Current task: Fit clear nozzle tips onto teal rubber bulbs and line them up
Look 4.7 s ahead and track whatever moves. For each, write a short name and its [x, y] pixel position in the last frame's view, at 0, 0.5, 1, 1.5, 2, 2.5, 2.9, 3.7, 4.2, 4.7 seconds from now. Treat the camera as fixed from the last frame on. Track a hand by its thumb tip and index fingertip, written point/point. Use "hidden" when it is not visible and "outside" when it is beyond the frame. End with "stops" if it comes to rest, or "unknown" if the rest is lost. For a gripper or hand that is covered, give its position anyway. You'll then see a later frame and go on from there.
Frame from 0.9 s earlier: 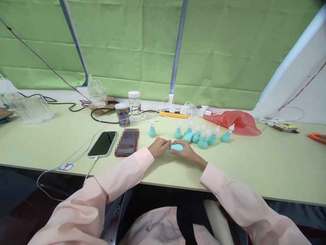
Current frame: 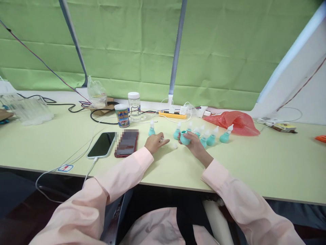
teal rubber bulb with clear collar: [151, 131] [151, 131] [151, 131] [151, 131] [152, 127] [159, 123] [177, 140] [181, 145] [182, 145] [186, 141]
clear nozzle tip: [152, 124] [152, 124] [152, 124] [152, 124] [153, 122] [157, 117] [174, 132] [169, 140] [165, 136] hidden
left hand: [169, 139]/[163, 141] [164, 144]/[162, 142] [164, 135]/[160, 133] [161, 133]/[158, 125] [159, 134]/[157, 126] [164, 133]/[162, 122] [176, 148]/[177, 137] [168, 132]/[167, 145] [165, 129]/[164, 142] [171, 146]/[167, 142]
right hand: [184, 135]/[182, 135] [182, 137]/[182, 138] [183, 140]/[183, 138] [182, 139]/[183, 138] [182, 138]/[183, 137] [180, 139]/[182, 132] [175, 145]/[176, 134] [176, 148]/[175, 142] [177, 147]/[176, 141] [179, 142]/[180, 136]

